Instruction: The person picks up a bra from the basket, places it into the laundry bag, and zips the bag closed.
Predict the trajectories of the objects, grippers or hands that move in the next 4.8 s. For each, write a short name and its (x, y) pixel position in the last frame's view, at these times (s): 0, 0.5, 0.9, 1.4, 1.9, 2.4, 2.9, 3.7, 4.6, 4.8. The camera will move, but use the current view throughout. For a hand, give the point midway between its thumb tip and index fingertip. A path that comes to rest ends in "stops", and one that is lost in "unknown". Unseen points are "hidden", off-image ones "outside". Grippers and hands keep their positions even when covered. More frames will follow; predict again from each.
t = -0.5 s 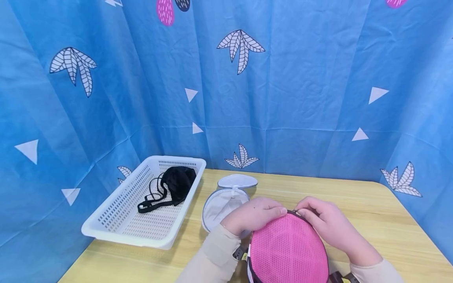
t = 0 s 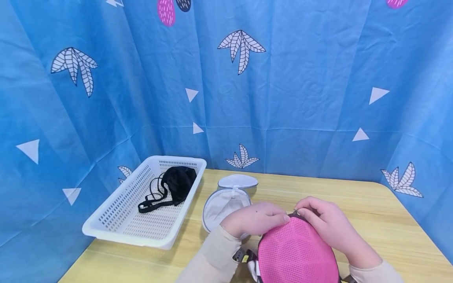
pink mesh laundry bag: (297, 252) (294, 255) (293, 255) (288, 252) (287, 252) (290, 254) stops
left hand: (284, 224) (292, 222) (289, 223) (281, 216) (281, 214) (287, 218) (282, 217) (285, 213) (284, 222) (281, 219)

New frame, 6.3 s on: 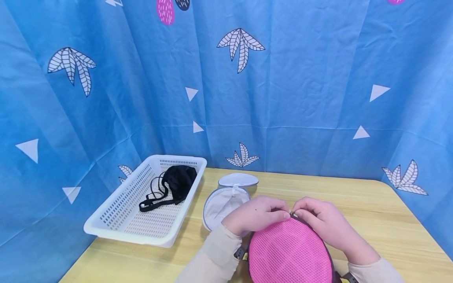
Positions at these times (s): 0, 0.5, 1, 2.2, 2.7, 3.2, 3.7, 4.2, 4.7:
left hand: (287, 219) (277, 210) (280, 213) (281, 216) (277, 213) (286, 219) (284, 218) (276, 212) (281, 220)

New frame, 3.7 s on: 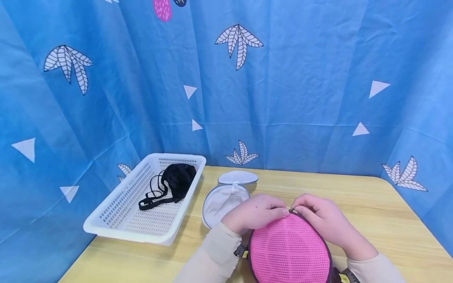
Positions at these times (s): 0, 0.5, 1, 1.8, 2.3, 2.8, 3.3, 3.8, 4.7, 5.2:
left hand: (283, 216) (275, 209) (280, 218) (288, 221) (284, 221) (277, 215) (281, 215) (287, 219) (286, 221) (279, 215)

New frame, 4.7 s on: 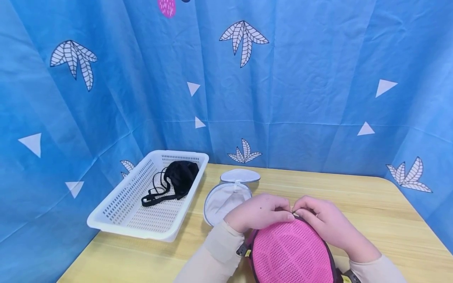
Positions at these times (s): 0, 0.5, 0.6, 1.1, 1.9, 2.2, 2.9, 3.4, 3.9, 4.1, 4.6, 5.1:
left hand: (289, 219) (282, 213) (283, 215) (286, 220) (290, 222) (288, 222) (281, 215) (283, 224) (292, 223) (291, 223) (284, 221) (286, 217)

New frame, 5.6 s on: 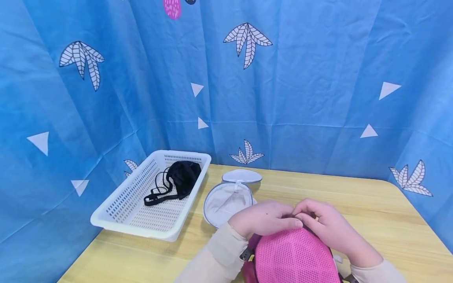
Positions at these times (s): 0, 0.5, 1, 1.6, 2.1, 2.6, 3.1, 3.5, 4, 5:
left hand: (295, 226) (295, 226) (284, 219) (293, 216) (295, 223) (293, 223) (285, 217) (291, 219) (299, 226) (284, 218)

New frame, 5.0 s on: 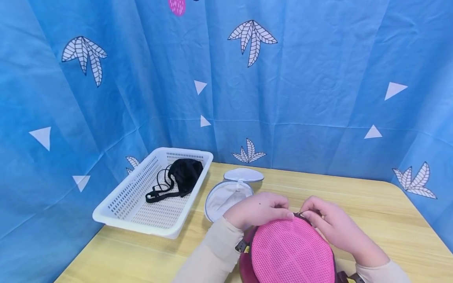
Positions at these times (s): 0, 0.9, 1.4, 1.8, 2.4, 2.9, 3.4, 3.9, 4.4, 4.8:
pink mesh laundry bag: (290, 252) (298, 251) (296, 254) (287, 249) (294, 247) (302, 233) (303, 207) (307, 204) (308, 210) (310, 210)
left hand: (286, 218) (293, 222) (296, 223) (283, 213) (285, 212) (280, 207) (280, 181) (285, 186) (288, 194) (289, 196)
right hand: (301, 215) (303, 212) (300, 216) (303, 212) (308, 207) (326, 192) (336, 187) (341, 186) (339, 190) (340, 191)

